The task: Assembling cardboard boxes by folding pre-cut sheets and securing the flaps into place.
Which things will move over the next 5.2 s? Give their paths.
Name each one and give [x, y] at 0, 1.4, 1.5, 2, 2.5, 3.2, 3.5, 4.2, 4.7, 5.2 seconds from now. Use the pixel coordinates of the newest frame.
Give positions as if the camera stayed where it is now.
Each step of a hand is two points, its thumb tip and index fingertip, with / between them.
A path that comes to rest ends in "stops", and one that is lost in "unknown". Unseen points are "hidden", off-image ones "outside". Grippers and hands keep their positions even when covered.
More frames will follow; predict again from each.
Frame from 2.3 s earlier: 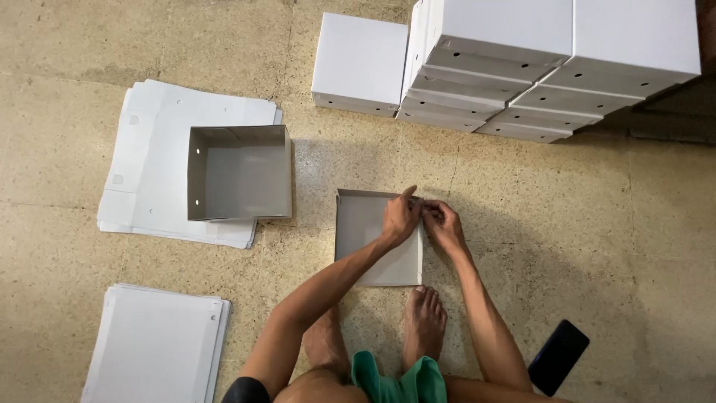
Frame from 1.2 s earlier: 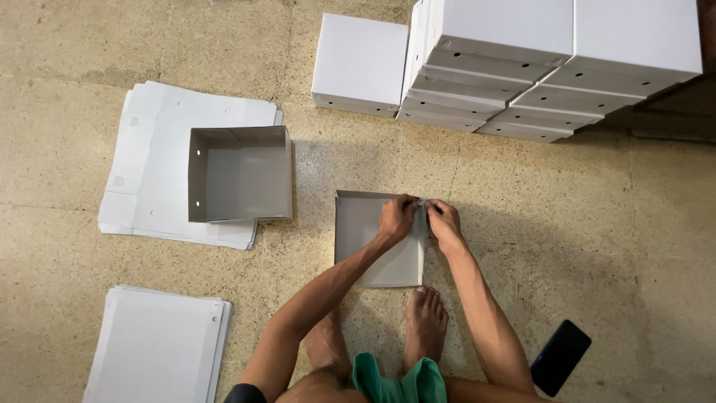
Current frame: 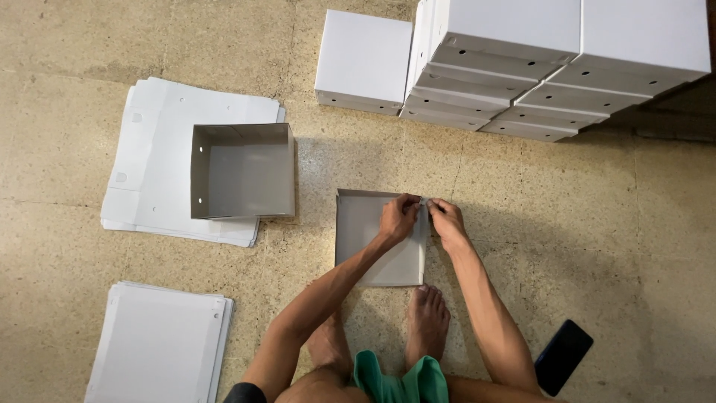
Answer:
shallow white cardboard box lid: [380, 238] [378, 240] [378, 241] [384, 205] [378, 202] [389, 202] stops
left hand: [416, 208]/[419, 204] [409, 215]/[415, 207] [409, 215]/[414, 207] [411, 230]/[411, 226] [412, 240]/[399, 230] [383, 241]/[387, 244] [390, 251]/[383, 237] [390, 239]/[392, 224] stops
right hand: [427, 203]/[424, 202] [420, 206]/[423, 212] [418, 206]/[423, 211] [432, 219]/[443, 212] [401, 269]/[400, 268] [426, 241]/[428, 235] [427, 238]/[431, 238] [428, 241]/[434, 229] [428, 237]/[434, 229] [429, 236]/[435, 228]

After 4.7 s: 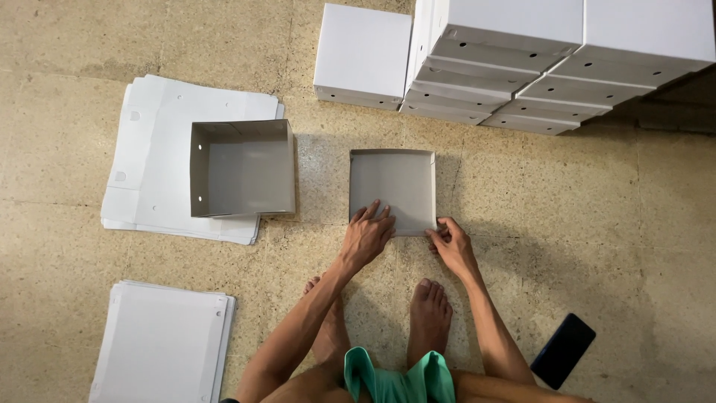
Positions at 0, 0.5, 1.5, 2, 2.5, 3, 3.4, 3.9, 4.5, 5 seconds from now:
shallow white cardboard box lid: [393, 193] [392, 193] [393, 192] [394, 193] [392, 195] [393, 194] [394, 195] [388, 200] [383, 213] [384, 214]
left hand: [392, 231]/[393, 220] [392, 231]/[393, 221] [393, 230]/[393, 220] [395, 233]/[393, 221] [343, 211]/[343, 204] [351, 233]/[348, 230] [353, 232]/[348, 235] [349, 239]/[341, 246] [344, 251]/[336, 257] [347, 250]/[337, 257]
right hand: [431, 232]/[436, 224] [432, 231]/[438, 222] [433, 230]/[437, 224] [432, 231]/[438, 224] [435, 231]/[437, 224] [438, 232]/[436, 227] [436, 235]/[438, 237] [432, 238]/[439, 249] [426, 254]/[434, 264] [427, 254]/[435, 266]

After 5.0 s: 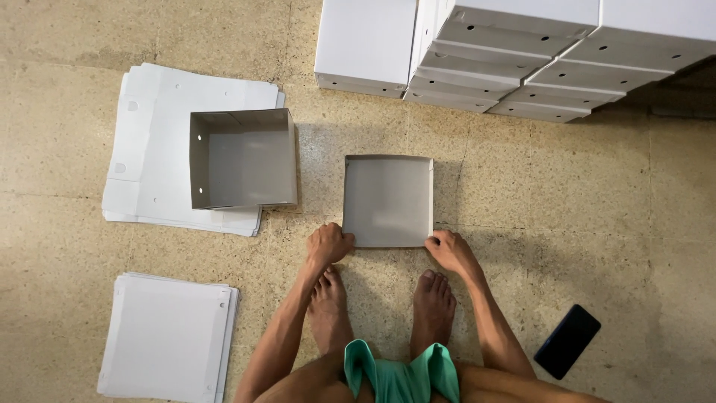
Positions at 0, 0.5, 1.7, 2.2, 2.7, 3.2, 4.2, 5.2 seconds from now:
shallow white cardboard box lid: [388, 201] [389, 199] [403, 184] [402, 184] [387, 186] [380, 190] [375, 185] [375, 192]
left hand: [350, 239]/[340, 245] [348, 237]/[339, 247] [362, 219]/[358, 208] [349, 226]/[343, 216] [414, 256]/[410, 242] [399, 251]/[396, 249] [394, 242]/[395, 239] [399, 251]/[402, 247]
right hand: [432, 243]/[440, 255] [429, 243]/[439, 255] [428, 231]/[437, 219] [437, 229]/[439, 229] [416, 237]/[415, 245] [403, 243]/[399, 250] stops

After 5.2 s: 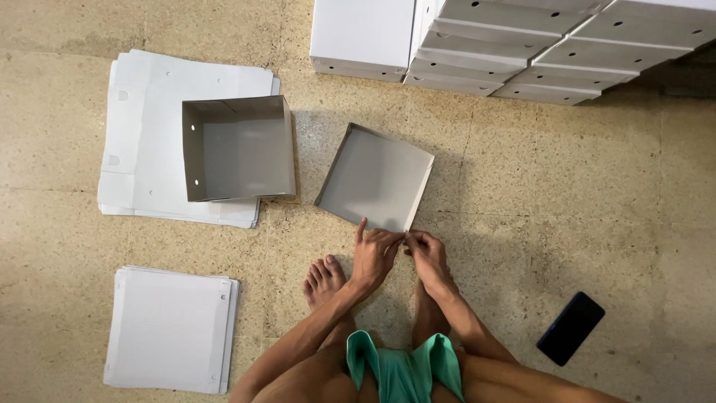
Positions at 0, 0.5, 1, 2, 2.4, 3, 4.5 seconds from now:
shallow white cardboard box lid: [375, 180] [380, 186] [386, 193] [391, 205] [390, 206] [391, 205] [389, 197]
left hand: [400, 241]/[403, 237] [407, 245]/[405, 238] [403, 248]/[403, 238] [348, 246]/[340, 250] [347, 249]/[339, 259] [349, 246]/[337, 252] [352, 242]/[335, 236]
right hand: [404, 233]/[401, 240] [412, 239]/[411, 246] [417, 246]/[423, 253] [433, 246]/[439, 255] [432, 248]/[438, 259] [432, 247]/[439, 258] [428, 247]/[441, 232]

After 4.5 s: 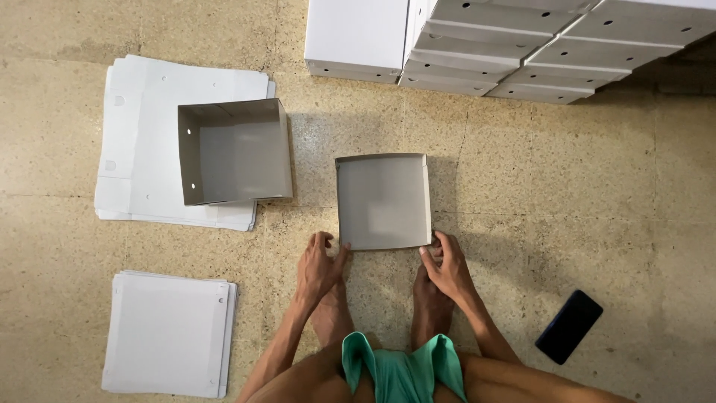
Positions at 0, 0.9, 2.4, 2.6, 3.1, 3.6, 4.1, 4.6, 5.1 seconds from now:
shallow white cardboard box lid: [384, 201] [383, 182] [387, 177] [384, 181] [372, 189] [380, 190] [379, 190] [390, 199] [429, 205]
left hand: [348, 247]/[331, 241] [330, 222]/[307, 209] [345, 225]/[324, 205] [345, 223]/[322, 205] [346, 230]/[326, 206] [365, 257]/[341, 229] [351, 244]/[344, 233] [343, 236]/[342, 232] [365, 248]/[375, 234]
right hand: [423, 250]/[436, 235] [400, 263]/[401, 258] [414, 240]/[418, 223] [402, 252]/[404, 236] [404, 244]/[406, 222] [431, 230]/[439, 209] [424, 229]/[430, 222] [435, 234]/[441, 220] [441, 271]/[414, 242]

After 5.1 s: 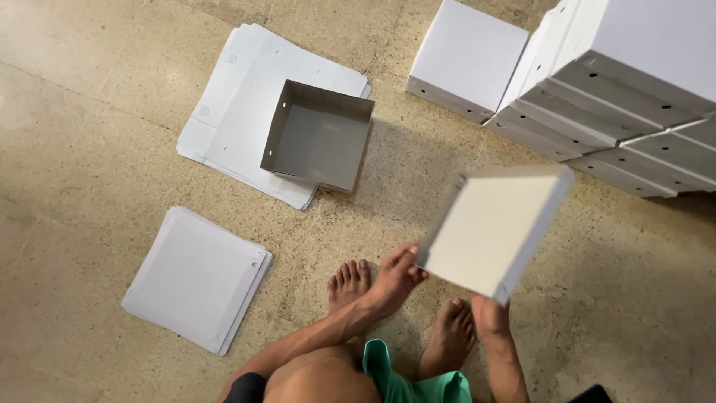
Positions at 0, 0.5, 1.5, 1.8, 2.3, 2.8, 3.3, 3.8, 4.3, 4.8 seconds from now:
shallow white cardboard box lid: [492, 232] [496, 240] [496, 243] [499, 246] [455, 221] [419, 203] [411, 206] [411, 207] [413, 209] [416, 195]
deep cardboard box base with holes: [318, 137] [318, 137] [382, 196] [408, 210] [417, 199] [417, 199] hidden hidden hidden hidden
left hand: [413, 252]/[424, 243] [449, 299]/[455, 299] [400, 247]/[409, 245] [428, 267]/[436, 259] [396, 234]/[399, 234] [370, 229]/[361, 221] [361, 229]/[355, 226] [361, 239]/[355, 235] [366, 238]/[356, 232] [364, 225]/[341, 212]
right hand: [489, 297]/[466, 262] [512, 265]/[479, 261] [452, 308]/[465, 302] [530, 269]/[505, 269] [500, 228]/[494, 231] [462, 216]/[472, 206] [451, 232]/[464, 217] [443, 254]/[442, 257] [445, 257]/[440, 263] [416, 270]/[413, 265]

